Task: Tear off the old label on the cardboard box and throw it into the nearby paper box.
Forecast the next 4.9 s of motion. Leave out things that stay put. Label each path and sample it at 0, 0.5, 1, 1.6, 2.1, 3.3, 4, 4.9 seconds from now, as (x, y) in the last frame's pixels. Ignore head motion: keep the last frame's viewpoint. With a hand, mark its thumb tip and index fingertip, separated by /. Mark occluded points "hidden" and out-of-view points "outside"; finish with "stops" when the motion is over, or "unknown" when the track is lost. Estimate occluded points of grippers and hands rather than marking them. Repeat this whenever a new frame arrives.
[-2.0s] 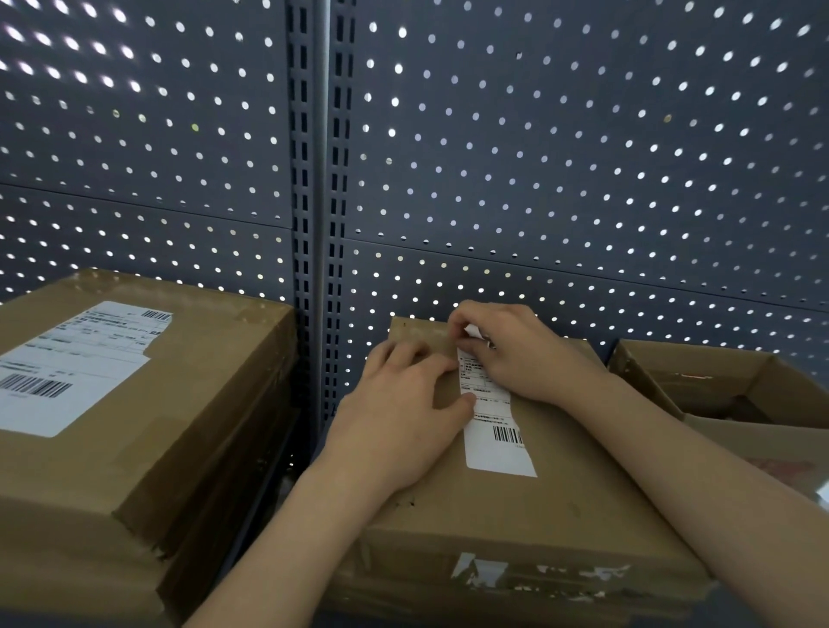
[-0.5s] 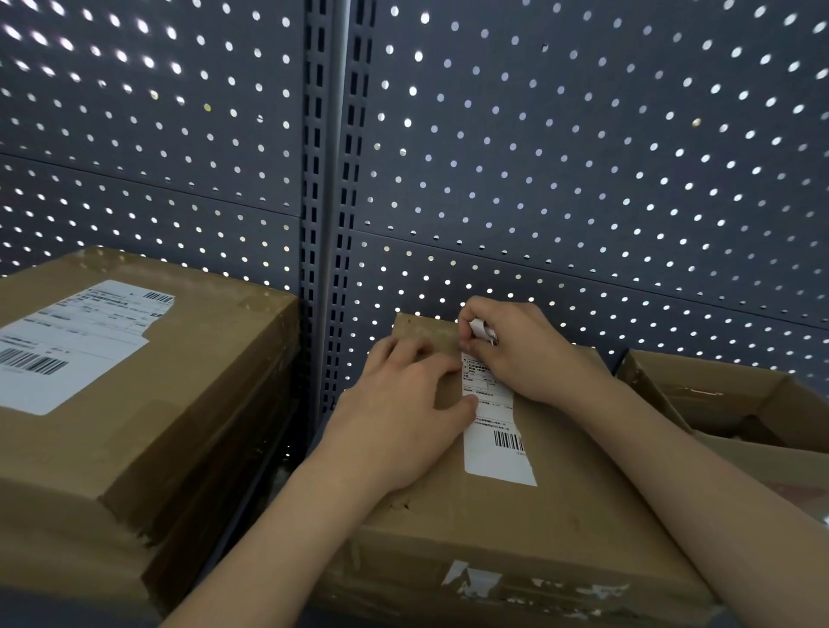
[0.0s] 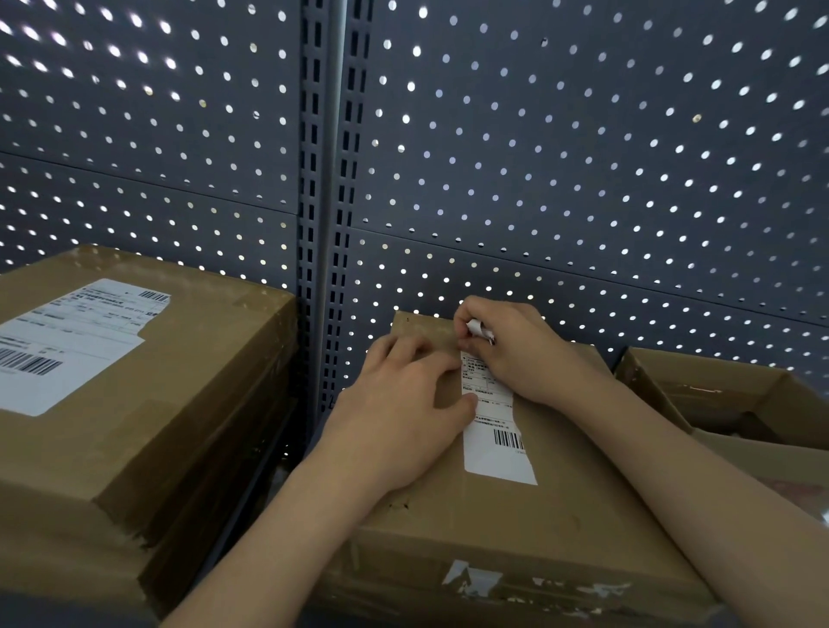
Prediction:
torn old shipping label: (494, 417) (494, 414) (493, 417) (495, 415) (495, 412) (495, 408) (495, 407) (522, 399)
left hand: (478, 389)/(467, 354) (478, 388)/(467, 353) (476, 389)/(468, 354) (477, 390)/(465, 352) (477, 389)/(467, 352) (460, 380)/(461, 347) (453, 390)/(448, 345) (451, 388)/(448, 349)
right hand: (459, 337)/(462, 338) (471, 330)/(468, 330) (459, 337)/(453, 336) (461, 340)/(462, 337) (472, 334)/(454, 323) (474, 348)/(462, 325) (491, 335)/(498, 347) (545, 336)/(554, 360)

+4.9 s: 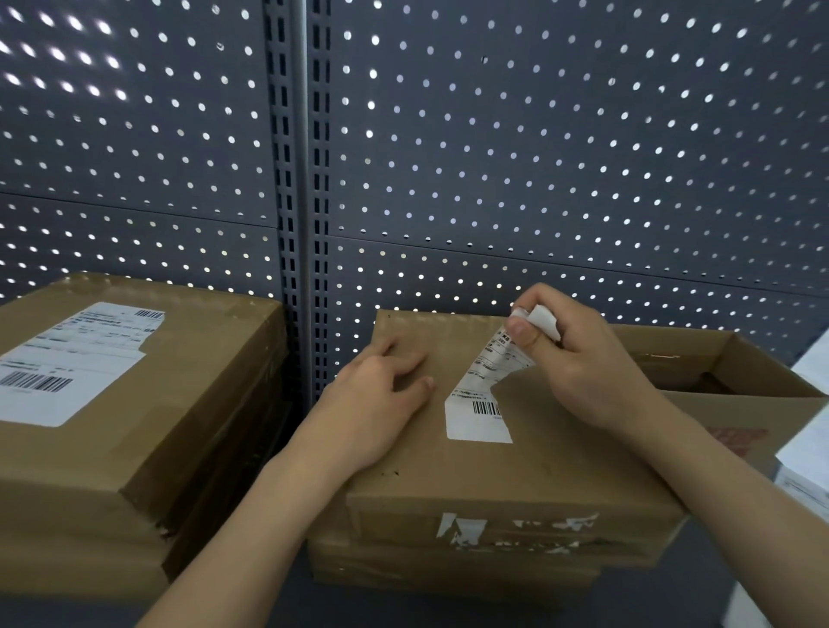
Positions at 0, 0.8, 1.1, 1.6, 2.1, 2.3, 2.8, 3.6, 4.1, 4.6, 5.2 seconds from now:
torn old shipping label: (491, 373) (575, 354) (535, 383) (528, 387) (550, 372) (582, 365) (627, 363) (668, 332) (644, 339) (666, 352) (657, 364)
right hand: (506, 316)/(515, 336) (585, 273)/(605, 293) (550, 330)/(523, 356) (518, 387)/(523, 358) (551, 372)/(621, 262) (575, 355)/(576, 310) (649, 319)/(615, 288) (677, 313)/(658, 323) (660, 329)/(662, 339) (655, 350)/(670, 319) (678, 350)/(655, 351)

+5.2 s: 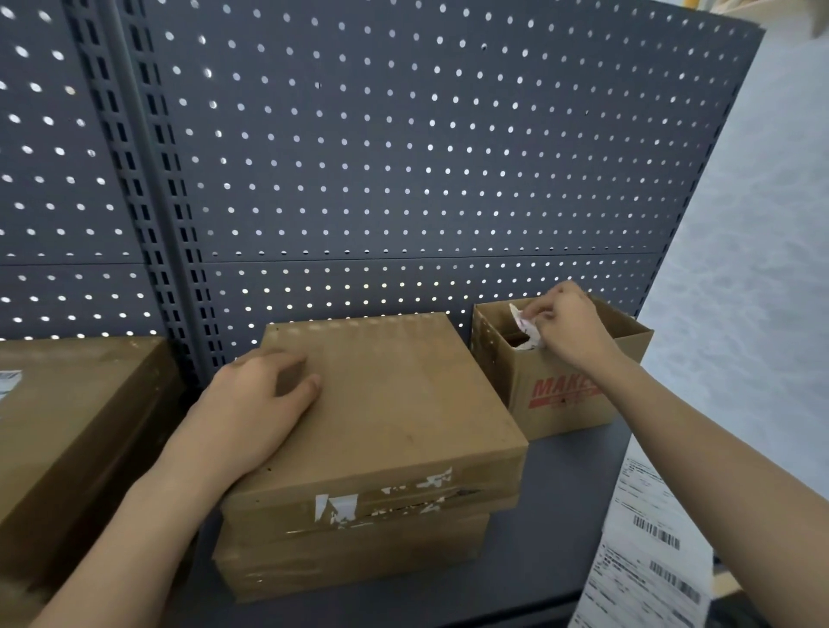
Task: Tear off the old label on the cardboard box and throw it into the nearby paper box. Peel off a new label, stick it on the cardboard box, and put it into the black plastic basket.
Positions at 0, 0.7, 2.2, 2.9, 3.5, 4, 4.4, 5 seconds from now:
new white shipping label: (639, 593) (639, 593) outside outside outside outside outside outside
label strip with backing paper: (654, 528) (654, 528) (687, 537) (696, 539) (735, 537) (726, 534) (720, 539) (726, 550)
left hand: (319, 373)/(306, 349) (408, 365)/(405, 343) (605, 607)/(606, 593) (642, 603)/(658, 611) outside outside (703, 600)/outside (704, 616)/outside
right hand: (539, 315)/(523, 320) (523, 302)/(522, 313) outside outside outside/(727, 588) outside/(728, 594) outside/(701, 600) outside

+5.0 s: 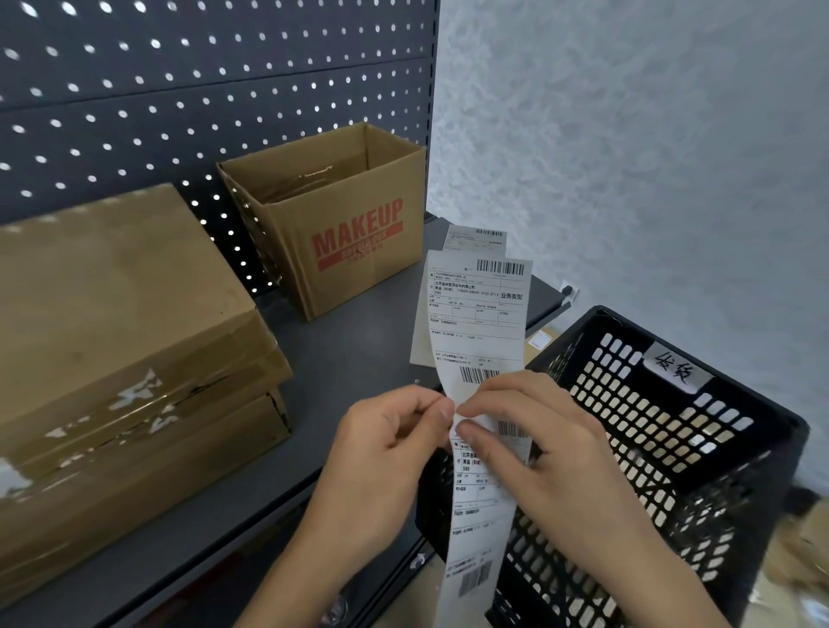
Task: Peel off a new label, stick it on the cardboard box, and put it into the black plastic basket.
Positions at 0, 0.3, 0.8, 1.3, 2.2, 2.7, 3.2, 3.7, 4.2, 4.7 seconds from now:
new white shipping label: (482, 505) (479, 507) (470, 435) (524, 442) (550, 412) (563, 407) (611, 441) (656, 516) (591, 478) (463, 463)
label strip with backing paper: (475, 337) (479, 336) (464, 328) (450, 334) (436, 321) (439, 315) (437, 317) (437, 314) (454, 257) (454, 257)
left hand: (453, 400)/(473, 428) (456, 401)/(473, 430) (413, 380)/(430, 405) (400, 364)/(404, 394) (364, 358)/(362, 384) (360, 346)/(356, 369) (361, 340)/(356, 360) (359, 348)/(353, 368) (399, 325)/(404, 352) (454, 437)/(448, 428)
right hand: (463, 427)/(454, 414) (462, 433)/(463, 429) (510, 440)/(504, 445) (615, 464)/(608, 479) (656, 438)/(644, 434) (674, 436)/(665, 432) (741, 452)/(740, 457) (771, 460)/(783, 472) (617, 415)/(598, 415) (472, 336)/(462, 338)

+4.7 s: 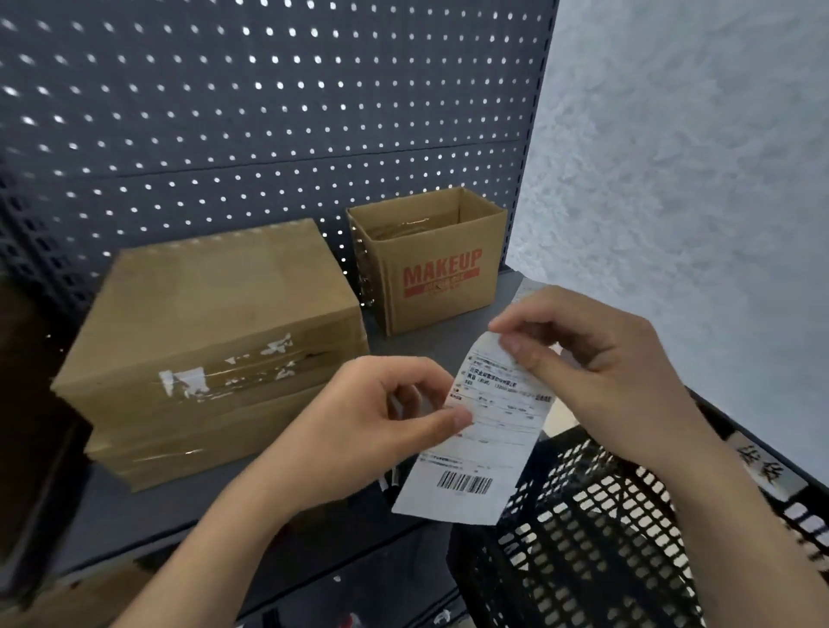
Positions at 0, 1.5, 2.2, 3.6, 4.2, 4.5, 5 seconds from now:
new white shipping label: (479, 430) (201, 248) (203, 253) (197, 276) (215, 281) (232, 287) (246, 293)
left hand: (476, 409)/(475, 408) (174, 273)/(162, 239) (184, 294)/(175, 241) (198, 291)/(115, 207) (196, 285)/(160, 239) (203, 267)/(161, 228) (210, 248)/(176, 233)
right hand: (502, 343)/(490, 337) (235, 244)/(233, 239) (237, 274)/(231, 241) (215, 282)/(249, 189) (230, 280)/(252, 201) (226, 264)/(257, 198) (212, 243)/(253, 208)

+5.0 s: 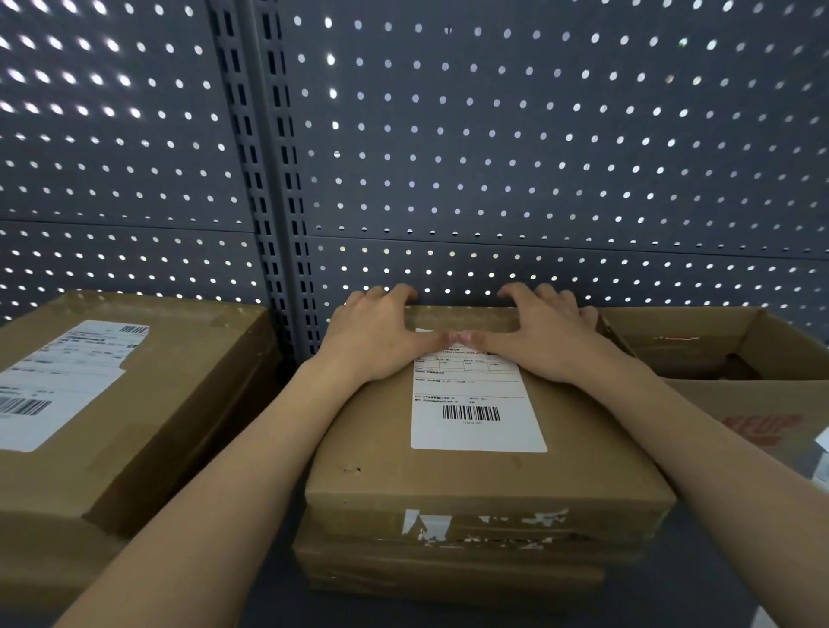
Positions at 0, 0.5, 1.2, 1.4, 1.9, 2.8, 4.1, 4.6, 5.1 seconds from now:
flat taped cardboard box: (479, 421) (479, 421) (479, 421) (479, 421) (479, 421) (479, 421) (467, 448) (663, 623) outside
new white shipping label: (473, 388) (475, 392) (476, 399) (475, 406) (470, 391) (460, 392) (467, 424) (675, 607) outside
left hand: (456, 333)/(418, 301) (425, 315)/(427, 295) (456, 345)/(453, 336) (460, 361)/(453, 318) (439, 351)/(404, 307) (448, 373)/(422, 323) (399, 400)/(356, 317) (580, 537)/(548, 388) outside
right hand: (461, 329)/(499, 289) (487, 319)/(500, 295) (472, 337)/(444, 309) (462, 363)/(450, 320) (478, 357)/(488, 315) (466, 379)/(475, 328) (549, 402)/(605, 333) outside unknown

